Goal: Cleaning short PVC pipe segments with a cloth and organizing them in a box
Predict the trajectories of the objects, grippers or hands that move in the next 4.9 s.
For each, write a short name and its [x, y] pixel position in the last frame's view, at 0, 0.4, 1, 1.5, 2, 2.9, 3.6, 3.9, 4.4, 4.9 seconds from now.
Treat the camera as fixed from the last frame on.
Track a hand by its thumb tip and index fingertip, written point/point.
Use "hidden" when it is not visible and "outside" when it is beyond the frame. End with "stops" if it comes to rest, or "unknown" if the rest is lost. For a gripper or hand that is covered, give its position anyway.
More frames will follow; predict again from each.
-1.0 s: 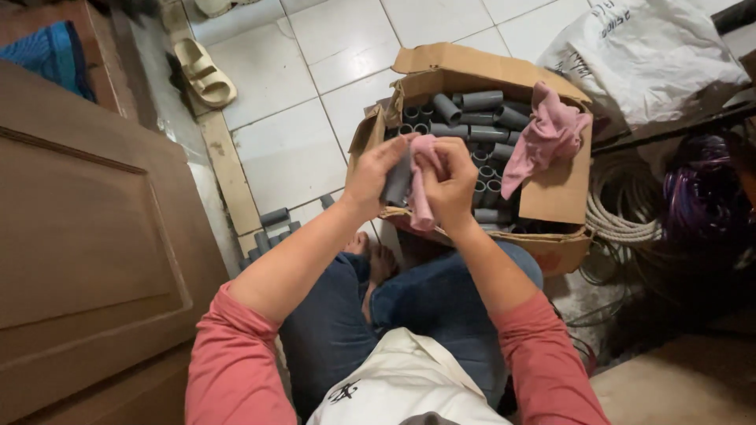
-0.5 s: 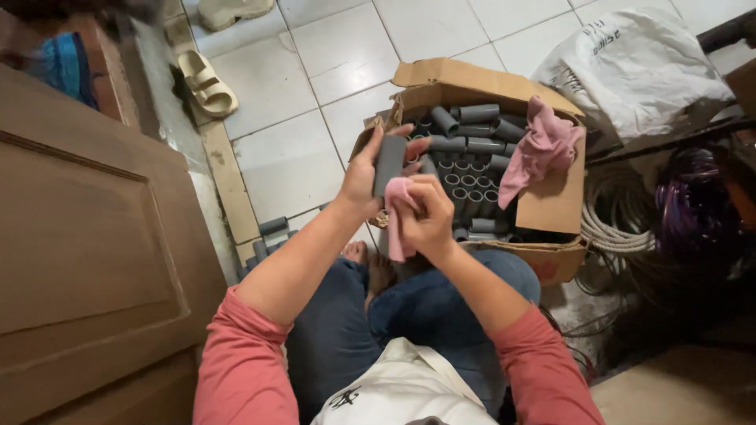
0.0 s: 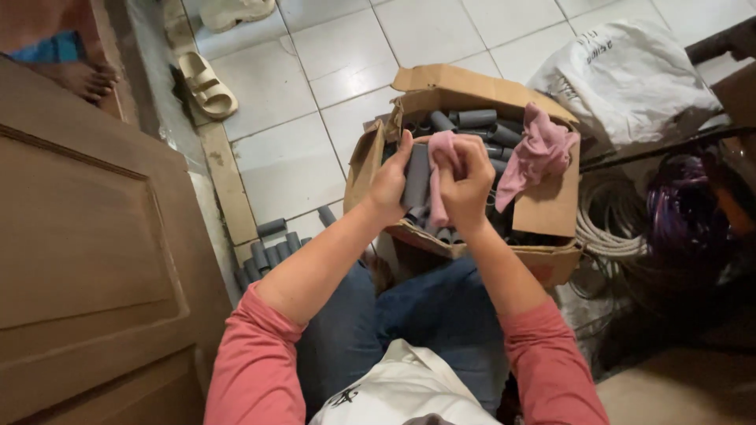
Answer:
pink wiping cloth: [441, 175] [459, 209] [473, 197] [489, 175] [510, 184] [511, 187] [513, 143] [432, 185] [427, 179] [415, 200]
short gray PVC pipe segment: [416, 177] [309, 150] [265, 242] hidden hidden hidden hidden hidden hidden hidden
short gray PVC pipe segment: hidden hidden hidden hidden hidden [394, 208] [418, 175] [402, 152] [408, 193] [393, 186]
left hand: [407, 132]/[434, 137] [301, 126]/[299, 125] [276, 244]/[258, 233] [282, 241]/[268, 231] [325, 167]/[321, 158] [384, 215]/[383, 205] [399, 167]/[398, 163] [391, 122]/[400, 119] [400, 157]/[406, 155] [382, 156]/[391, 154]
right hand: [441, 153]/[443, 160] [461, 189]/[461, 182] [476, 167]/[482, 163] [510, 143]/[506, 145] [527, 150]/[529, 156] [527, 161]/[531, 161] [519, 112]/[527, 109] [438, 162]/[436, 163] [425, 174]/[418, 173] [407, 176]/[411, 174]

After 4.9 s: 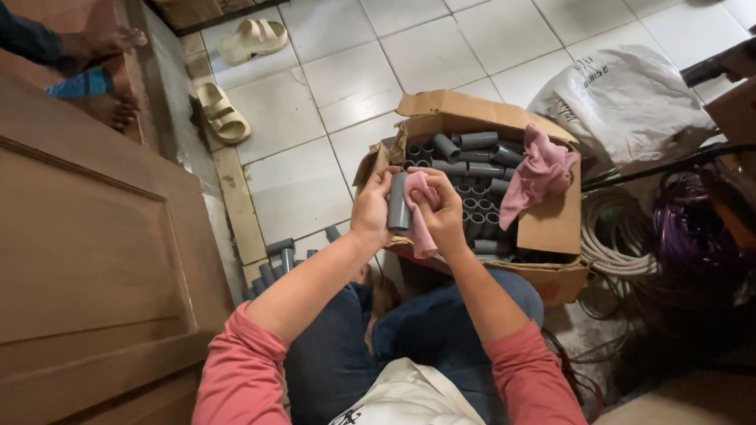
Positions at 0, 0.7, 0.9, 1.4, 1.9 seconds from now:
pink wiping cloth: [421, 213] [438, 211] [395, 233] [424, 198] [394, 225]
left hand: [388, 173]/[397, 170] [390, 181]/[426, 170] [363, 167]/[410, 162] [352, 169]/[405, 164] [348, 173]/[399, 171]
right hand: [412, 189]/[416, 188] [435, 184]/[439, 180] [406, 217]/[404, 217] [427, 192]/[422, 197] [401, 213]/[397, 219]

